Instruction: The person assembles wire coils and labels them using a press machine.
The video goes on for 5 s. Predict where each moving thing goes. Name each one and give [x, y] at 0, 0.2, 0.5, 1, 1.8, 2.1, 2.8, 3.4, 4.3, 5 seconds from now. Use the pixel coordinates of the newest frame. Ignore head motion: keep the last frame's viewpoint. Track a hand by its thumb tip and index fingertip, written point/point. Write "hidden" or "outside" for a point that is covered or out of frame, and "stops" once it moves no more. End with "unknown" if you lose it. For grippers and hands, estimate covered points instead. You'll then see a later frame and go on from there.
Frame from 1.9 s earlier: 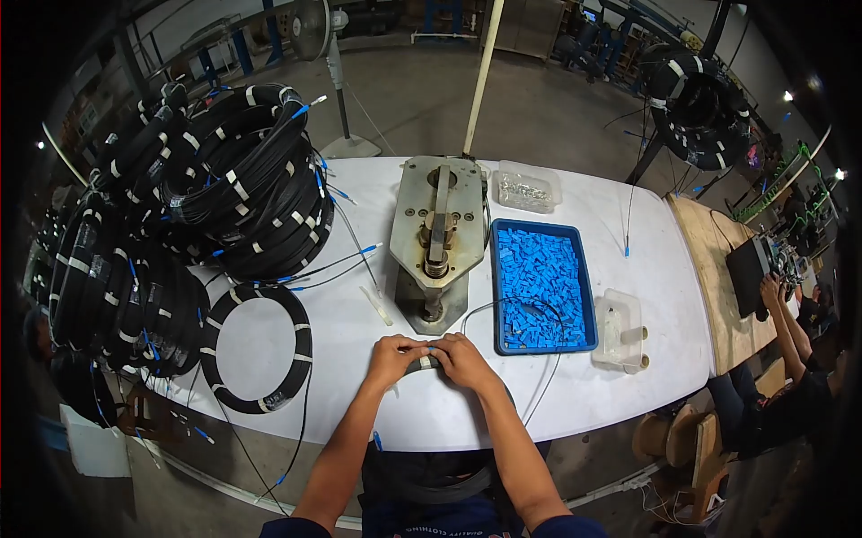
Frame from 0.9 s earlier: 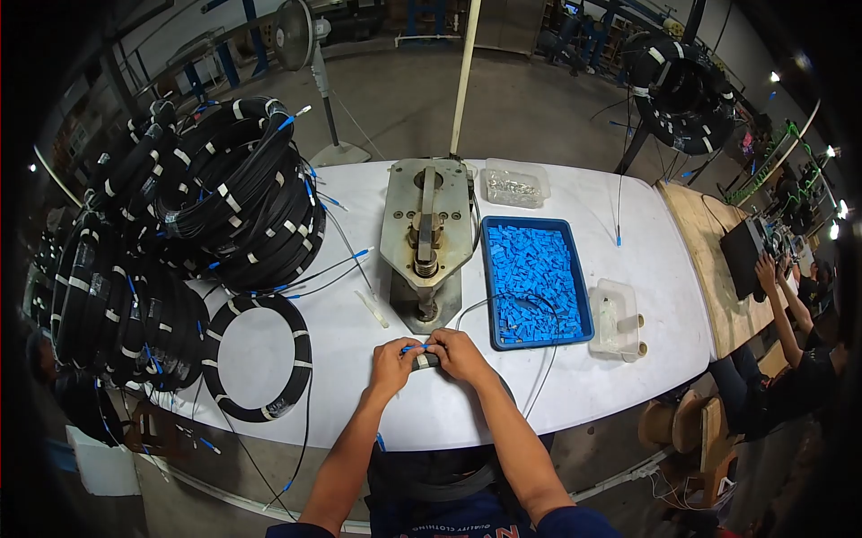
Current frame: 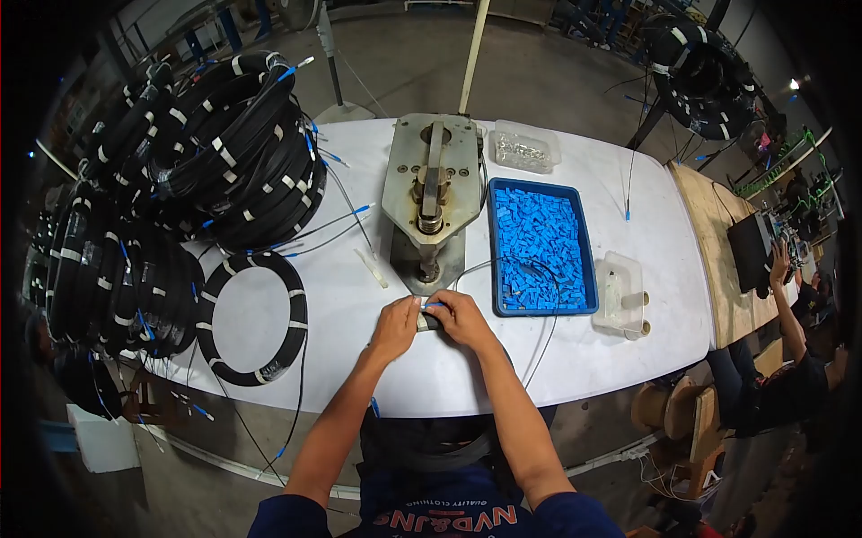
left hand: [418, 300]/[415, 310] [412, 294]/[409, 307] [415, 282]/[411, 294] [413, 267]/[411, 272] stops
right hand: [430, 309]/[432, 308] [432, 303]/[434, 302] [435, 293]/[437, 291] [441, 277]/[443, 277] stops

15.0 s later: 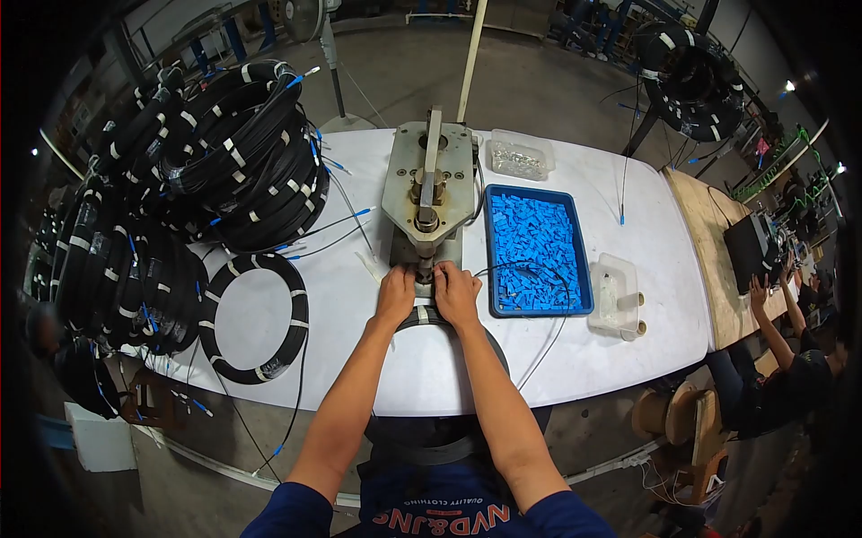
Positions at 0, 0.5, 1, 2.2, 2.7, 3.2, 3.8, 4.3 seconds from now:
black cable coil with connector ends: [431, 385] [432, 384] [433, 385] [430, 385] [436, 396] [468, 389] [484, 366] [489, 356]
left hand: [410, 269]/[410, 270] [411, 268]/[412, 269] [411, 269]/[412, 267] [409, 273]/[413, 267] [428, 293]/[436, 292] [499, 296]/[507, 297] [523, 285]/[532, 273] [525, 291]/[531, 284]
right hand: [438, 272]/[437, 269] [436, 275]/[438, 272] [442, 275]/[445, 260] [438, 277]/[439, 272] [458, 298]/[458, 294] [523, 312]/[524, 309] [526, 306]/[530, 301] [518, 311]/[524, 302]

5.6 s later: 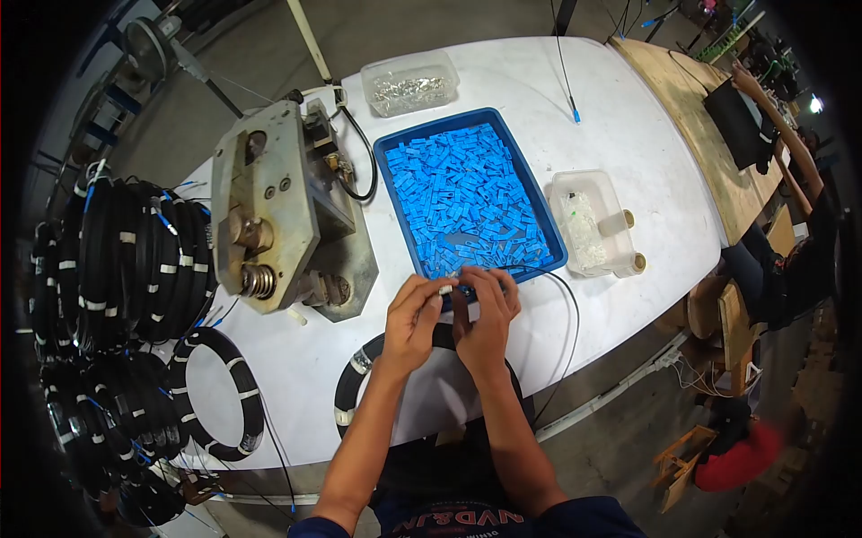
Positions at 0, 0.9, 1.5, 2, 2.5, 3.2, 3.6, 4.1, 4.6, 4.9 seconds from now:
black cable coil with connector ends: [427, 408] [417, 464] [415, 465] [421, 461] stops
small blue connector housing: [458, 286] [433, 454] [425, 454] [436, 454] [443, 444] [444, 445] [473, 423] [440, 457] [432, 462] [431, 457]
left hand: [435, 297]/[453, 283] [419, 443]/[415, 435] [413, 442]/[415, 427] [423, 439]/[424, 424] [421, 437]/[420, 424] [422, 435]/[422, 423] [441, 453]/[440, 439] [428, 435]/[430, 423] stops
right hand: [457, 293]/[463, 279] [419, 461]/[419, 446] [424, 460]/[413, 437] [433, 462]/[425, 445] [438, 451]/[443, 433] [438, 453]/[436, 441] [461, 432]/[455, 418] [438, 461]/[438, 450] stops

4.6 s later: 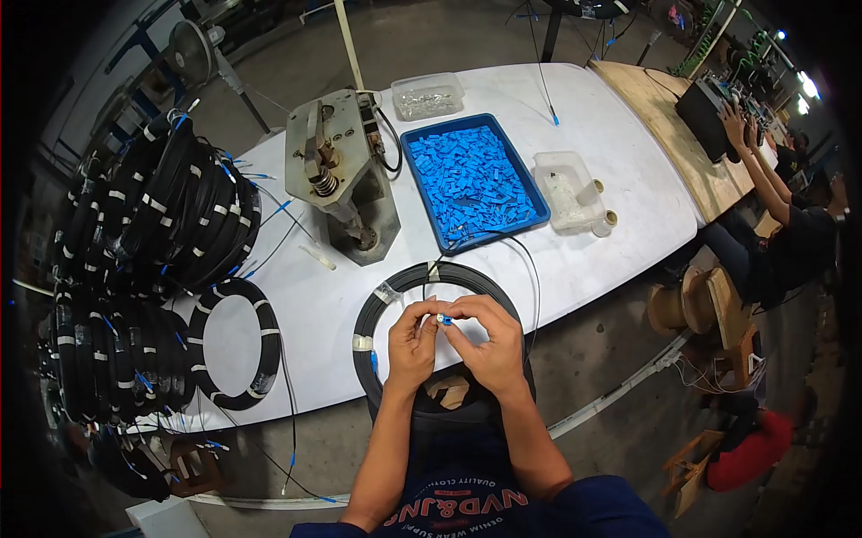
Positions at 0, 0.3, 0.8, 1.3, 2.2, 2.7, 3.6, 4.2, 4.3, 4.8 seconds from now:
small blue connector housing: [446, 320] [445, 322] [452, 325] [470, 330] [465, 335] [463, 333] [457, 330] [422, 314] [420, 313] [430, 321]
left hand: [438, 317]/[441, 308] [436, 319]/[442, 312] [445, 325]/[448, 317] [461, 337]/[461, 331] [457, 336]/[460, 330] [454, 335]/[459, 329] [454, 335]/[459, 329] [425, 332]/[426, 318] [419, 332]/[421, 314] [426, 326]/[424, 303]
right hand: [447, 324]/[453, 311] [446, 327]/[452, 313] [453, 331]/[464, 323] [471, 340]/[478, 331] [470, 339]/[475, 318] [465, 339]/[473, 320] [463, 340]/[470, 322] [429, 334]/[425, 325] [427, 331]/[424, 326] [434, 332]/[426, 324]

